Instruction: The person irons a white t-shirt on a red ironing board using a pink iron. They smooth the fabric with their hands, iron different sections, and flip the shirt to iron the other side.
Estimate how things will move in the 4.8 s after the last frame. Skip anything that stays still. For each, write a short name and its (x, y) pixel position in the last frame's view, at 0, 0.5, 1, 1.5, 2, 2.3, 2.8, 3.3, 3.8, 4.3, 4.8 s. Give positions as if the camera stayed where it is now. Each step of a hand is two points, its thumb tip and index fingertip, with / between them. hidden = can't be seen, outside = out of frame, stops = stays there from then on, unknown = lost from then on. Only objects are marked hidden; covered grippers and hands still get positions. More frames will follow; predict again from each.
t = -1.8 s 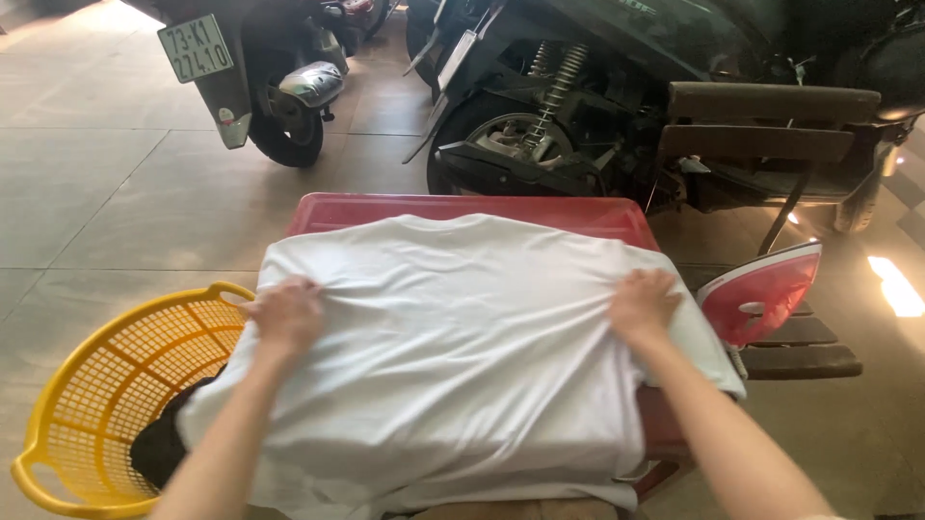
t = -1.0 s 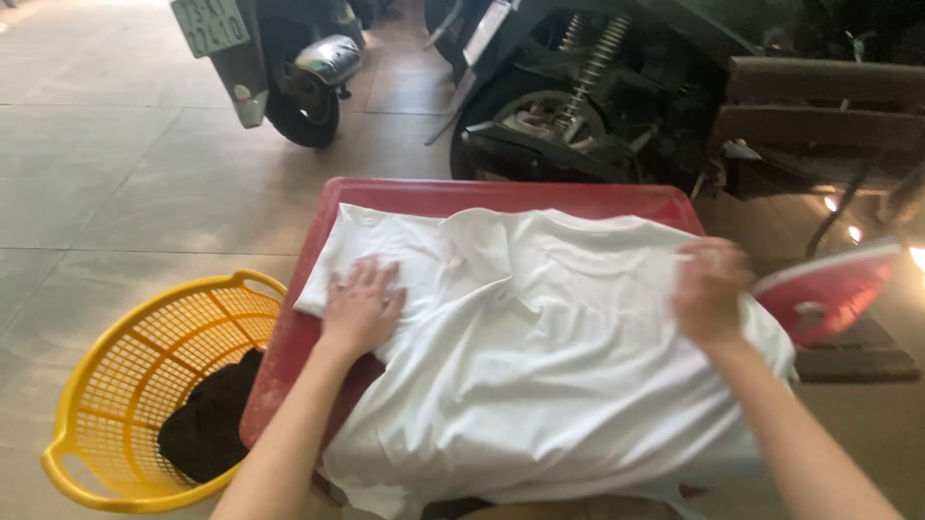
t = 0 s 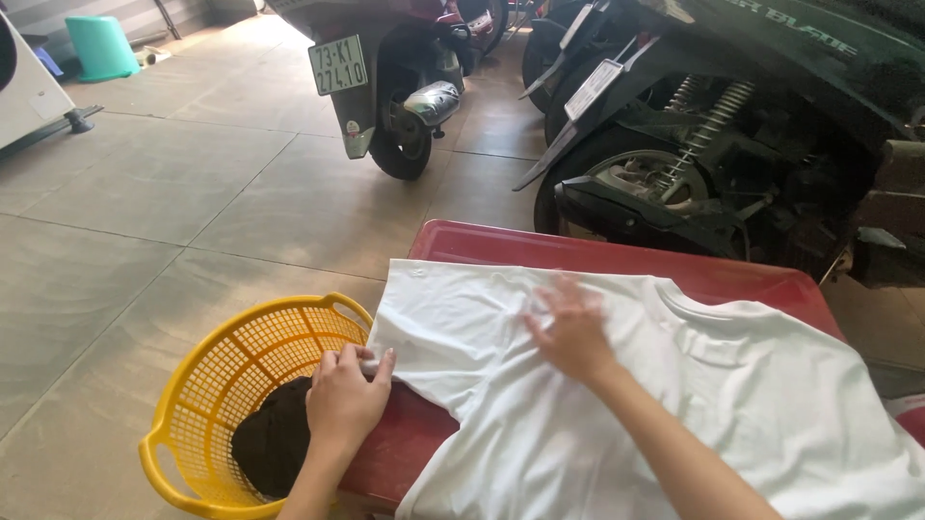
white t-shirt: (658, 419) (646, 419) (634, 424) (632, 413) (645, 408) (647, 407) (644, 405) (648, 407) (648, 424) (672, 440) (659, 449)
pink iron: (911, 419) (911, 419) (911, 419) (911, 419) (911, 419) (911, 419) (911, 419) (911, 419) (911, 419) (911, 419) outside
left hand: (390, 354)/(370, 366) (381, 366)/(369, 382) (368, 379)/(358, 368) (447, 369)/(463, 337) (431, 295)/(426, 270) (477, 291)/(471, 289) (499, 278)/(497, 279) (514, 272)/(511, 270) (474, 319)/(481, 302) (423, 376)/(393, 339) (406, 382)/(380, 349)
right hand: (523, 316)/(532, 291) (471, 370)/(477, 341) (465, 425)/(447, 428) (424, 411)/(429, 347) (436, 461)/(403, 426) (435, 476)/(405, 425) (484, 344)/(491, 312) (487, 343)/(490, 313) (585, 341)/(577, 333) outside outside

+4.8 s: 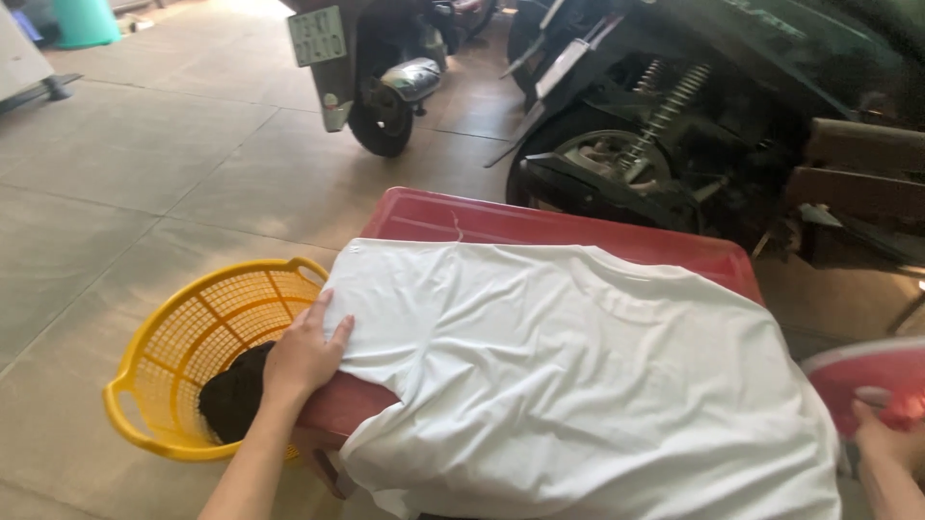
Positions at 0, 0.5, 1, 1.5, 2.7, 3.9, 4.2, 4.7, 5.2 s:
white t-shirt: (578, 383) (574, 389) (568, 388) (538, 374) (513, 360) (524, 360) (526, 355) stops
pink iron: (870, 390) (867, 307) (523, 226) (352, 288) (405, 246) (415, 240) (403, 236) (413, 247) (396, 249)
left hand: (349, 317)/(330, 291) (343, 317)/(327, 293) (307, 321)/(292, 302) (293, 327)/(282, 319) (336, 343)/(315, 321) (313, 291)/(302, 295) (324, 288)/(320, 291) (319, 265)/(319, 265) (317, 299)/(312, 278)
right hand: (855, 400)/(893, 409) (862, 291)/(906, 307) (496, 198)/(559, 203) (312, 275)/(376, 270) (369, 233)/(424, 233) (388, 217)/(433, 211) (375, 216)/(423, 210) (382, 233)/(424, 223) (358, 244)/(407, 226)

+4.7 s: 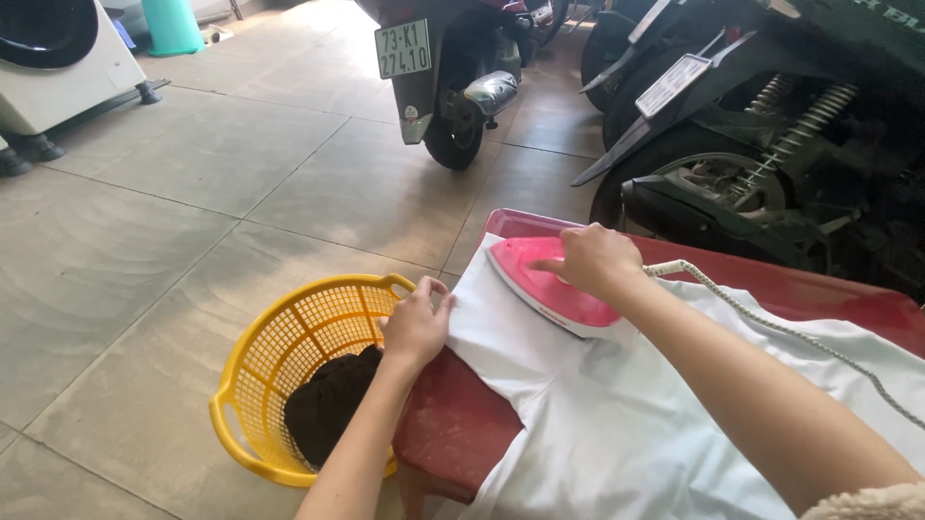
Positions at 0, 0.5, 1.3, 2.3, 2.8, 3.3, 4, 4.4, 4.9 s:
white t-shirt: (701, 419) (696, 416) (694, 405) (696, 413) (696, 416) (692, 408) (686, 397) (686, 399) (677, 395)
pink iron: (559, 286) (549, 289) (542, 286) (530, 330) (550, 296) (574, 321) (562, 290) (562, 313) (540, 297)
left hand: (453, 298)/(447, 296) (444, 334)/(435, 308) (460, 334)/(439, 325) (434, 329)/(436, 321) (493, 359)/(476, 318) (482, 321)/(458, 292) (475, 292)/(456, 270) (453, 323)/(442, 293) (439, 327)/(418, 309)
right hand: (528, 269)/(568, 259) (512, 282)/(554, 262) (499, 269)/(553, 266) (511, 304)/(549, 302) (538, 258)/(585, 282) (563, 293)/(597, 297) (539, 265)/(579, 268) (539, 286)/(583, 292) (500, 292)/(550, 282)

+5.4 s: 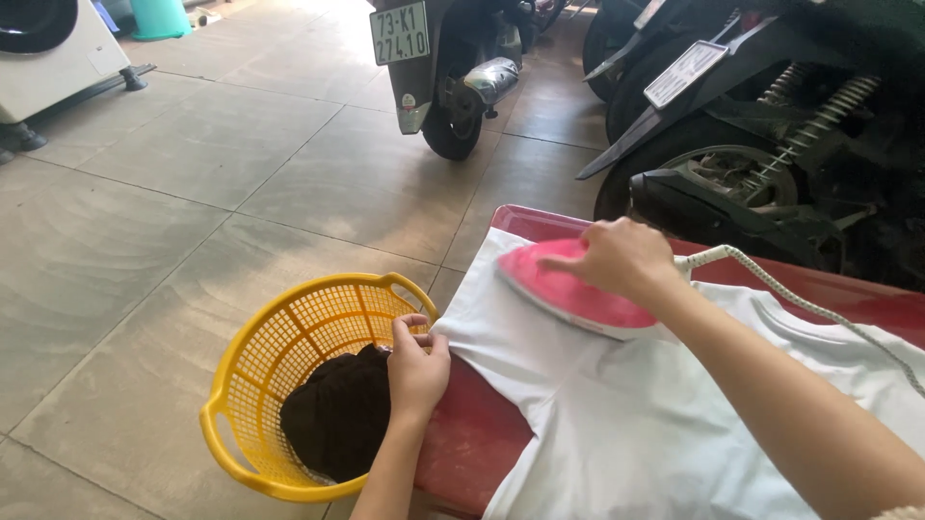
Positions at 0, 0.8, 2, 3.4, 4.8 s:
white t-shirt: (708, 419) (734, 457) (782, 486) (784, 509) outside
pink iron: (582, 289) (742, 271) outside outside outside
left hand: (439, 341)/(426, 325) (431, 334)/(426, 331) (634, 370)/(641, 352) (548, 443)/(519, 446) (471, 388)/(446, 371)
right hand: (532, 266)/(587, 272) (708, 221)/(778, 245) outside outside outside

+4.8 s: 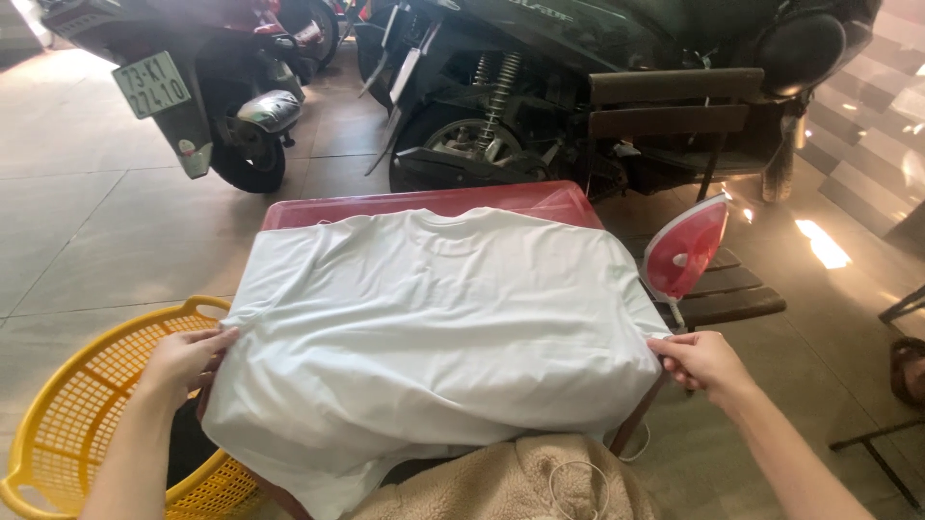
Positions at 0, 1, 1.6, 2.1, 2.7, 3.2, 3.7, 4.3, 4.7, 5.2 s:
white t-shirt: (441, 339) (438, 151) (439, 190) (442, 253) (442, 268) (431, 267) (440, 265) stops
left hand: (241, 332)/(226, 334) outside (192, 227)/(167, 225) (224, 314)/(219, 313) (197, 355)/(200, 351) (372, 205)/(360, 205) (396, 201)/(389, 201) (406, 209)/(402, 195) (364, 220)/(361, 209) (275, 225)/(265, 256)
right hand: (648, 343)/(649, 349) outside (655, 181)/(668, 175) (652, 293)/(663, 293) (686, 308)/(694, 314) (508, 184)/(511, 187) (478, 192)/(484, 189) (458, 210)/(471, 198) (436, 233)/(443, 212) (325, 237)/(337, 214)

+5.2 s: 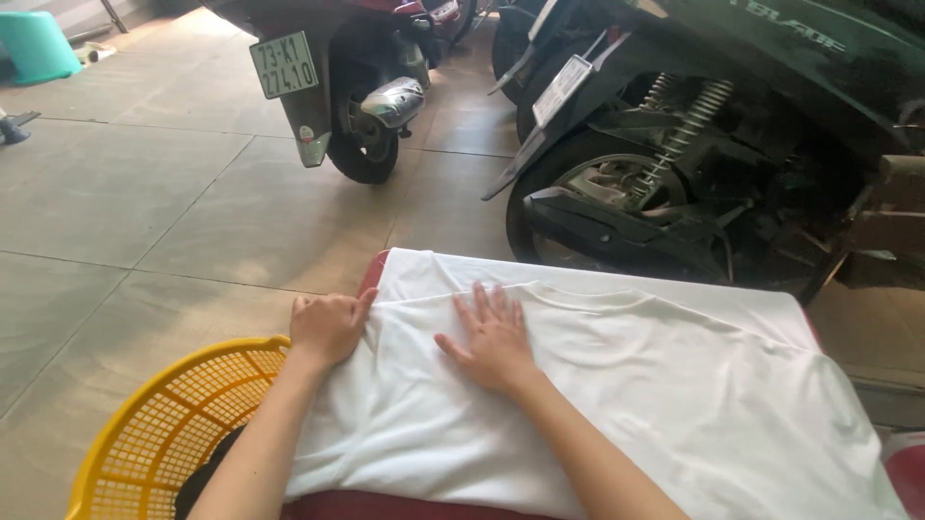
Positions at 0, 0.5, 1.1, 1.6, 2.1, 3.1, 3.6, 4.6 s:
white t-shirt: (578, 397) (569, 399) (575, 408) (585, 424) (589, 417) (595, 430) (581, 413) (578, 411)
left hand: (377, 295)/(359, 324) (363, 308)/(358, 289) (383, 431)/(377, 365) (451, 453)/(459, 398) (419, 482)/(415, 407) outside (610, 479)/(610, 429) (457, 368)/(435, 331)
right hand: (436, 339)/(455, 298) (377, 410)/(381, 351) (444, 417)/(437, 366) outside outside/(829, 479) outside (812, 479)/(821, 428) (707, 427)/(719, 392)

